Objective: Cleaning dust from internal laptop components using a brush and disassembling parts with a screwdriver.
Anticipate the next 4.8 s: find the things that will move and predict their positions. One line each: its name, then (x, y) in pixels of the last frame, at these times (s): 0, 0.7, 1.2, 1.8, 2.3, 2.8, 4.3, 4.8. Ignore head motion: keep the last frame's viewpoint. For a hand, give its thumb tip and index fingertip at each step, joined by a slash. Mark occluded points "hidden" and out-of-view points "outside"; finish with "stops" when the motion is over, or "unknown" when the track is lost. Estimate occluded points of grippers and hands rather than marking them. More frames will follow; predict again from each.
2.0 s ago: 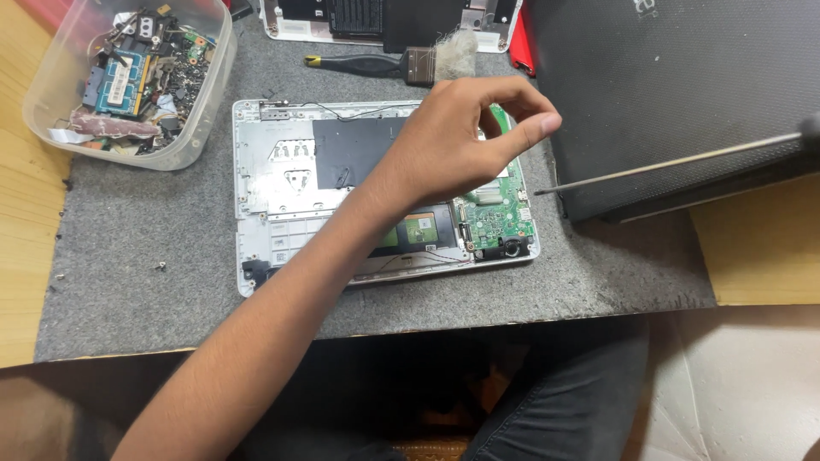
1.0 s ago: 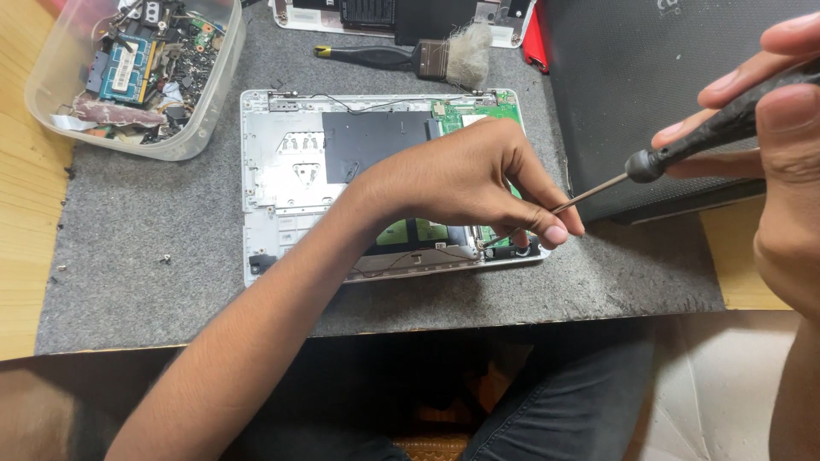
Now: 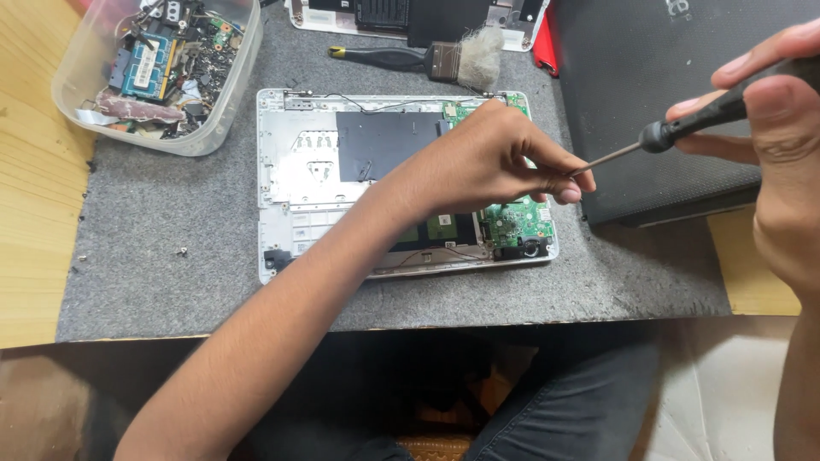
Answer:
long black-handled screwdriver: (656, 137) hidden hidden (674, 163) (653, 155) (653, 150) (640, 128) (620, 153)
left hand: (579, 203)/(598, 190) (592, 181)/(615, 142) (490, 239)/(520, 174) (551, 220)/(601, 141) (548, 224)/(571, 209) (548, 220)/(573, 209) (575, 191)/(599, 181) (557, 211)/(574, 189)

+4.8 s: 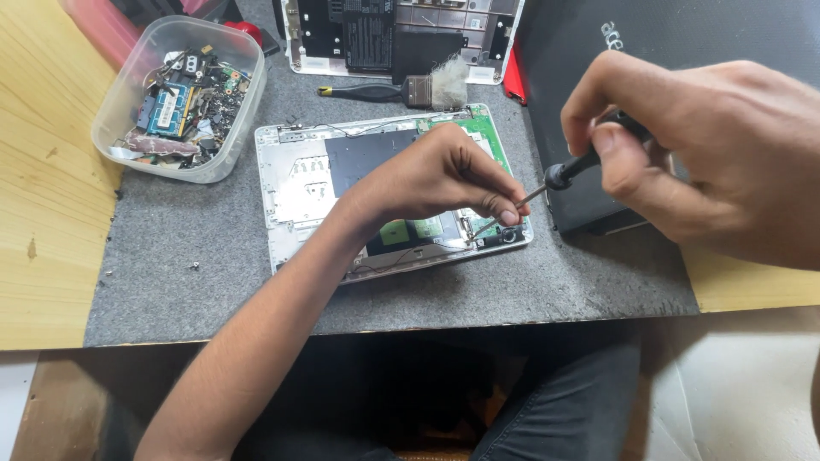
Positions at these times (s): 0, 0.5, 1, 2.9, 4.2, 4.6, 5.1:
long black-handled screwdriver: (557, 177) (550, 182) (546, 159) (582, 176) (571, 169) (580, 160) (569, 158)
left hand: (515, 226)/(528, 207) (513, 235)/(521, 218) (520, 228)/(516, 216) (519, 234)/(519, 222) (525, 231)/(510, 214) (524, 230)/(509, 205) (518, 221)/(524, 210)
right hand: (612, 143)/(588, 142) (601, 127)/(585, 107) (655, 47)/(592, 80) (684, 179)/(631, 105) (609, 137)/(627, 56) (630, 118)/(645, 52) (627, 160)/(612, 89)

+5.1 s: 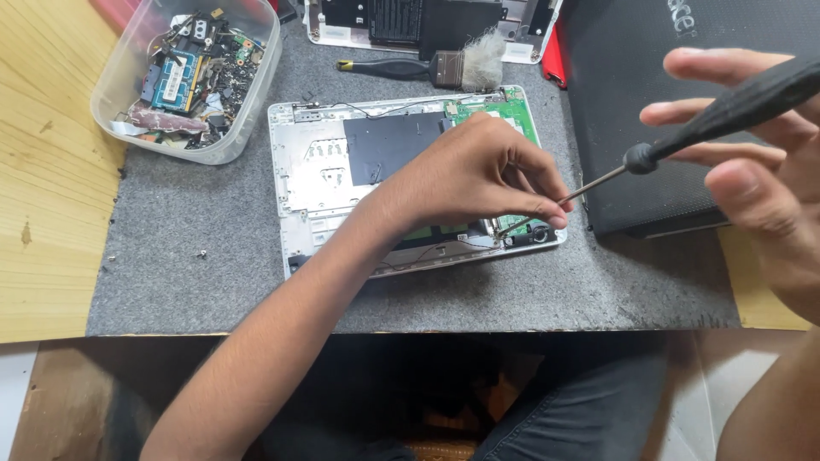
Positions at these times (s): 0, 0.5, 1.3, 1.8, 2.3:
long black-handled screwdriver: (639, 159) (646, 165) (665, 181) (671, 177) (664, 171)
right hand: (721, 168)/(703, 77) (718, 131)/(711, 32) (730, 139)/(715, 72) (731, 134)/(688, 93) (733, 133)/(678, 137)

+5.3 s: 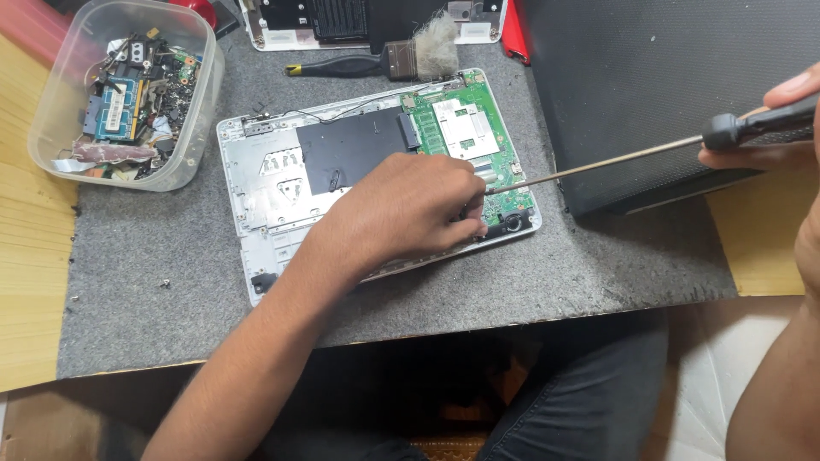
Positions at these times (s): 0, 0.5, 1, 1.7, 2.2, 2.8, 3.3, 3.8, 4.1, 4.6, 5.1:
long black-handled screwdriver: hidden hidden (755, 193) (745, 200) (735, 215) (713, 191) (651, 122) (610, 76) (700, 96) (699, 106) outside
open white laptop chassis with green motherboard: (379, 179) (379, 179) (379, 179) (379, 179) (379, 179) (379, 179) (383, 183) (387, 188) (384, 185) (390, 193) (386, 195)
left hand: (481, 229)/(456, 222) (473, 227)/(449, 224) (475, 234)/(466, 229) (501, 196)/(504, 191) (499, 214)/(518, 176) (490, 189)/(531, 144) (449, 215)/(451, 110) (453, 209)/(414, 87) (470, 193)/(454, 104) (445, 179)/(411, 83) (528, 223)/(487, 130)

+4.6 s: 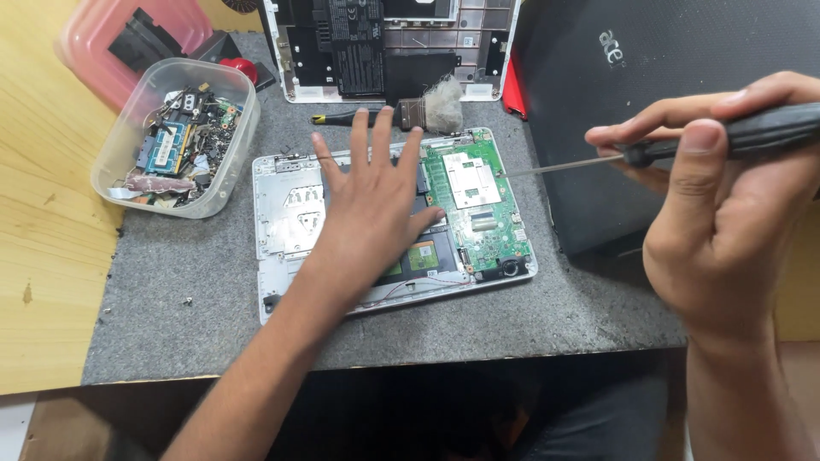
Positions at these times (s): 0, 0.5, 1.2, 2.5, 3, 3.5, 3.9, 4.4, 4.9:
long black-handled screwdriver: (638, 155) (794, 180) (650, 190) (584, 165) (589, 149) (591, 163) (596, 141) (583, 135) (568, 137)
open white laptop chassis with green motherboard: (393, 223) (389, 224) (373, 238) stops
left hand: (444, 212)/(416, 128) (519, 255)/(484, 171) (498, 329)/(476, 215) (545, 219)/(556, 193) (548, 211)/(551, 193) (545, 218)/(530, 198) (549, 214)/(542, 193) (541, 206)/(543, 183) (539, 204)/(534, 191)
right hand: (703, 116)/(724, 115) outside/(781, 164) (718, 143)/(743, 146) (685, 83)/(663, 117) (689, 94)/(679, 70) (643, 161)/(660, 105) (643, 95)/(687, 24) (633, 89)/(637, 63) (652, 82)/(655, 5)

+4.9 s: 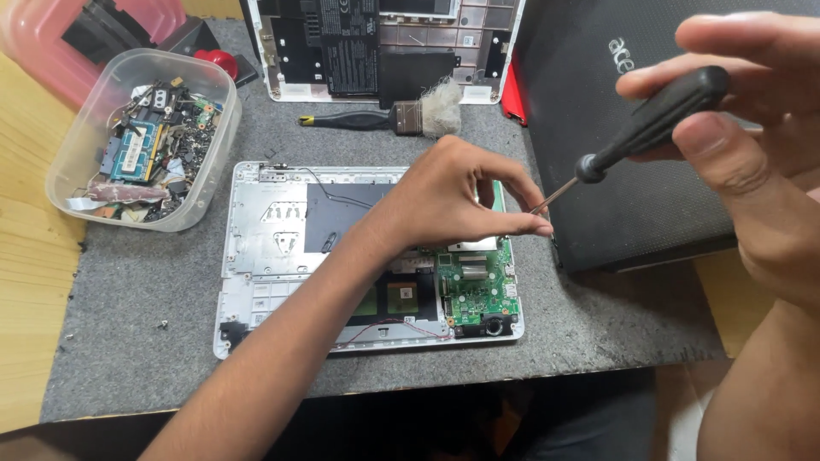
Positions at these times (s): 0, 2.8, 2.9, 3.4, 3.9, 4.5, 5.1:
long black-handled screwdriver: (589, 169) (749, 91) (741, 98) (698, 93) (603, 94) (582, 89) (581, 90)
left hand: (550, 233)/(545, 218) (527, 187)/(508, 188) (529, 194)/(506, 195) (477, 168)/(468, 146) (458, 180)/(461, 169) (452, 177)/(461, 169) (450, 179)/(459, 170)
right hand: (687, 119)/(693, 34) (803, 90)/(746, 52) (802, 93)/(739, 65) (778, 75)/(706, 61) (654, 22)/(677, 6) (624, 12)/outside (622, 7)/outside

